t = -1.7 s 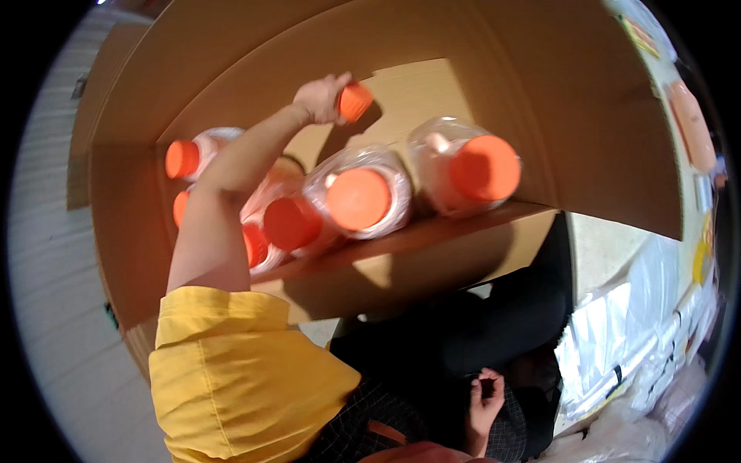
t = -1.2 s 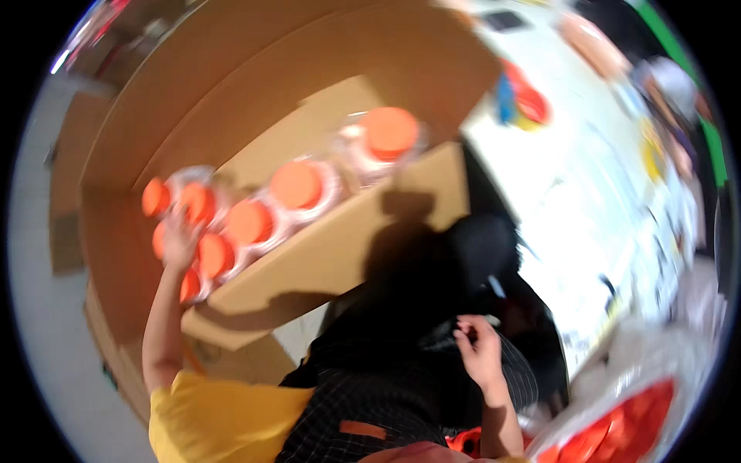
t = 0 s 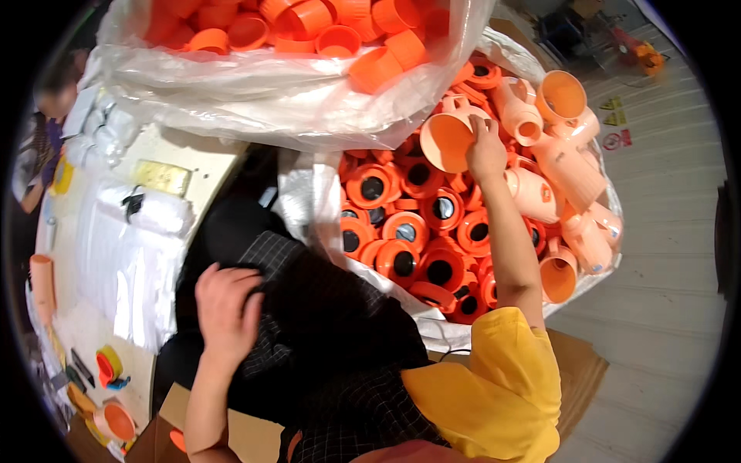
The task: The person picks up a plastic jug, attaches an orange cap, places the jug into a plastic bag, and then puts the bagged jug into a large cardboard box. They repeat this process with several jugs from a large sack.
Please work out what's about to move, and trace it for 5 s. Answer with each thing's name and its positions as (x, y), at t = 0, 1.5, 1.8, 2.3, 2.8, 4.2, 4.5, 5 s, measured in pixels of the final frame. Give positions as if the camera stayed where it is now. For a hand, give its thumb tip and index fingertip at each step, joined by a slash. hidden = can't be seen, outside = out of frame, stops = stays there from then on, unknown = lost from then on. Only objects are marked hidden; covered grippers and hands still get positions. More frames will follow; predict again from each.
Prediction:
peach plastic jug: (453, 137) (194, 359) (247, 335) (255, 332) (253, 367) (258, 354) (254, 348) (261, 353)
orange cap: hidden (272, 320) (268, 396) (280, 384) (279, 401) (259, 396) (255, 398) (266, 406)
orange ring base: hidden hidden hidden (424, 197) (252, 313) (261, 310) (245, 295) (250, 293)
clear plastic bag: hidden hidden hidden hidden hidden (141, 274) (146, 279) (198, 251)
left hand: (258, 297)/(259, 283) (157, 412)/(153, 399) (256, 360)/(205, 327) (228, 365)/(223, 344) (232, 373)/(225, 353) (150, 269)/(148, 271) (134, 274)/(142, 267) (181, 285)/(191, 286)
right hand: (473, 139)/(478, 118) (263, 316)/(253, 282) (392, 182)/(398, 167) (414, 188)/(420, 192) (282, 363)/(245, 330) (203, 289)/(215, 300) (185, 269)/(190, 269) (223, 208)/(218, 202)

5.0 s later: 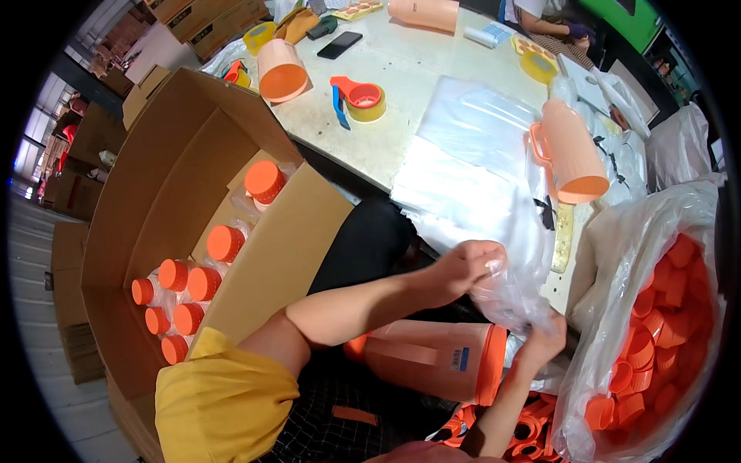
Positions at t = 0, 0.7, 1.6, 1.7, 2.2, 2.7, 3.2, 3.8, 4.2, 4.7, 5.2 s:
peach plastic jug: (426, 359) (388, 315) (149, 307) (169, 287) hidden hidden hidden hidden hidden (170, 300) (170, 300)
orange cap: (355, 346) hidden (141, 309) (162, 291) (162, 295) stops
orange ring base: (493, 365) (443, 278) hidden hidden hidden hidden hidden hidden hidden hidden hidden
clear plastic bag: (513, 295) (423, 294) (154, 304) (174, 286) hidden hidden hidden hidden hidden hidden hidden
peach plastic jug: (571, 153) (571, 153) (571, 153) (566, 146) (437, 350) (434, 273) (397, 290) (439, 323) (431, 320) (417, 345) (422, 338)
orange cap: hidden hidden hidden hidden (622, 401) (569, 356) (484, 381) (398, 365) (375, 357) (357, 356) (352, 328)
orange ring base: hidden hidden hidden hidden hidden hidden hidden (528, 413) (482, 365) (476, 350) (493, 331)
left hand: (499, 287)/(492, 292) (347, 332)/(345, 301) (185, 294)/(187, 294) (189, 287)/(189, 284) (444, 323)/(474, 278) (375, 221)/(392, 220) (337, 201)/(370, 207) (409, 327)/(434, 285) (386, 320)/(395, 295) (397, 332)/(414, 314) (406, 364)/(424, 337)
right hand: (538, 315)/(541, 309) (379, 362)/(398, 336) (576, 175)/(574, 181) (578, 162)/(573, 167) (551, 320)/(554, 317) (577, 358)/(578, 339) (451, 387)/(489, 359) (513, 412)/(528, 404) (469, 369)/(497, 357) (448, 389)/(472, 353) (462, 341)/(490, 316)

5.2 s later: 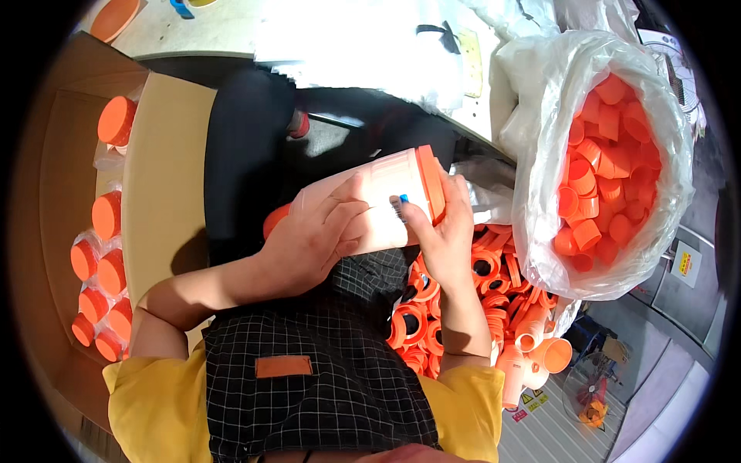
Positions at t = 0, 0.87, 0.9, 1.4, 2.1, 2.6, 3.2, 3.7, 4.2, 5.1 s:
peach plastic jug: (359, 208) (371, 215) (388, 216) (364, 206) (357, 208) (281, 177) (89, 198) stops
orange cap: (277, 222) (267, 227) (266, 227) (262, 230) (80, 199) stops
orange ring base: (432, 185) (424, 222) (423, 223) (411, 215) (411, 195) (329, 99) hidden hidden hidden hidden
clear plastic bag: hidden hidden hidden (371, 41) (430, 141) (297, 145) (97, 180) stops
peach plastic jug: (486, 358) (486, 358) (486, 358) (486, 358) (486, 358) hidden hidden (488, 366) (504, 300) (384, 138)
left hand: (350, 243)/(362, 207) (397, 214)/(408, 174) (405, 184)/(409, 151) (377, 26)/(374, 42) (393, 105)/(391, 97) (248, 231)/(227, 201) (106, 202)/(105, 198) (132, 143)/(127, 130) (421, 196)/(420, 196) (291, 105)/(312, 100)
right hand: (407, 200)/(429, 168) (450, 194)/(433, 160) (443, 194)/(426, 161) (421, 138)/(416, 130) (469, 181)/(466, 173) (296, 260)/(289, 226) (331, 233)/(320, 208) (481, 324)/(502, 321) (484, 367)/(530, 351) (539, 195)/(523, 167)

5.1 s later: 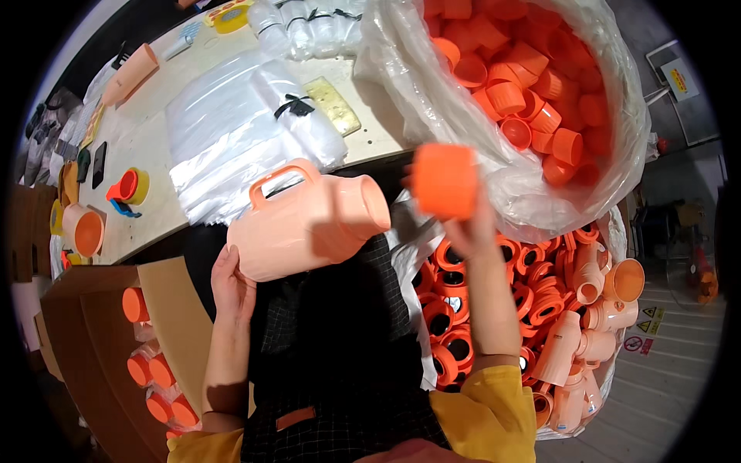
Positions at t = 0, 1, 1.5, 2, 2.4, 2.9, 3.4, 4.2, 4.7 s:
peach plastic jug: (303, 226) (311, 257) (314, 287) (301, 305) (311, 307) (314, 298) (293, 325) (296, 292) (295, 283)
orange cap: (445, 181) (283, 314) (273, 340) (258, 347) hidden hidden hidden (249, 315) (250, 318)
orange ring base: hidden (458, 255) (430, 223) (336, 266) (338, 278) (334, 263) (308, 307) (325, 255) (318, 236)
clear plastic bag: hidden hidden hidden hidden hidden hidden hidden (256, 154) (311, 180)
left hand: (230, 244)/(245, 229) (279, 268)/(269, 234) (295, 291)/(290, 261) (291, 302)/(289, 272) (297, 305)/(292, 276) (303, 322)/(294, 295) (266, 310)/(273, 290) (254, 163)/(252, 165) (295, 170)/(306, 177)
right hand: (472, 167)/(443, 153) (445, 247)/(465, 232) (438, 231)/(445, 206) (361, 309)/(357, 258) (364, 317)/(358, 275) (359, 271)/(347, 254) (342, 365)/(325, 312) (338, 270)/(330, 235) (334, 176)/(334, 183)

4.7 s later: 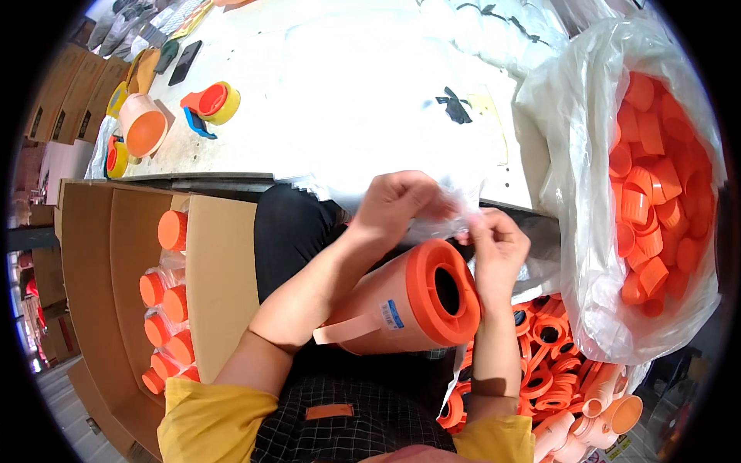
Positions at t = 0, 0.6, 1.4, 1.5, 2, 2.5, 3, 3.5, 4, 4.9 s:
peach plastic jug: (382, 310) (382, 310) (126, 246) (157, 227) (151, 254) stops
orange cap: (315, 331) (315, 337) (111, 252) (140, 215) (144, 245) stops
clear plastic bag: (440, 203) (431, 242) (120, 238) (158, 236) (153, 268) stops
peach plastic jug: hidden hidden (161, 185) (161, 185) (336, 238) (349, 297) (358, 246) (347, 269) (397, 291) (357, 343)
orange cap: hidden hidden hidden hidden hidden hidden (639, 200) (413, 334) (357, 346) hidden
orange ring base: hidden hidden hidden hidden hidden hidden hidden hidden (506, 365) (431, 328)
left hand: (433, 190)/(442, 203) (360, 226)/(361, 208) (139, 274)/(145, 270) (160, 236)/(167, 235) (163, 273)/(150, 267) (271, 269)/(295, 254) (266, 245)/(286, 231) (212, 211)/(257, 197) (364, 324)/(352, 275) (353, 324)/(362, 297)
right hand: (470, 215)/(466, 222) (490, 274)/(500, 259) (208, 383)/(162, 328) (248, 352)/(221, 306) (337, 238)/(373, 187) (440, 334)/(491, 280) (625, 193)/(657, 202) (423, 335)/(448, 300) (502, 334)/(502, 347) (419, 380)/(425, 327)

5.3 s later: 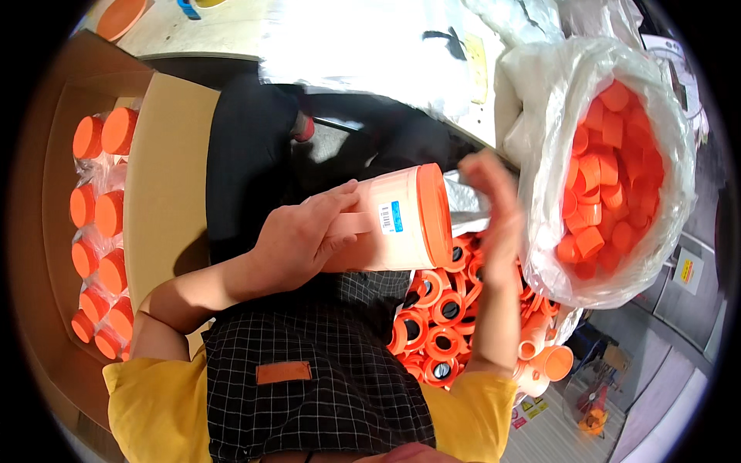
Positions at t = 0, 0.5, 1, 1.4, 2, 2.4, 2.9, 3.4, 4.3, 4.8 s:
peach plastic jug: (370, 222) (392, 234) (353, 223) (353, 223) (363, 212) (224, 117) (68, 233) hidden hidden hidden
orange cap: hidden hidden (298, 215) (288, 219) (272, 223) (260, 227) (53, 239) hidden hidden hidden
orange ring base: (434, 215) (431, 232) (433, 228) (433, 228) (416, 215) (160, 40) hidden hidden hidden hidden
clear plastic bag: hidden hidden (374, 48) (434, 133) (408, 177) (193, 83) (67, 223) hidden hidden hidden
peach plastic jug: (491, 375) (491, 375) (491, 375) (491, 375) (491, 375) (491, 375) (491, 375) (491, 375) (438, 284) (364, 213)
left hand: (343, 230)/(352, 189) (412, 200)/(439, 176) (364, 27)/(368, 42) (419, 112)/(420, 127) (337, 225)/(351, 185) (197, 211)/(180, 191) (74, 264)/(77, 262) (74, 204)/(67, 199) (413, 252)/(417, 256) (280, 178)/(294, 161)
right hand: (515, 210)/(480, 166) (446, 170)/(413, 174) (415, 144)/(404, 144) (432, 138)/(431, 134) (425, 229)/(417, 208) (259, 237)/(263, 176) (212, 208)/(193, 156) (363, 171)/(375, 146) (436, 330)/(493, 286) (565, 173)/(577, 175)

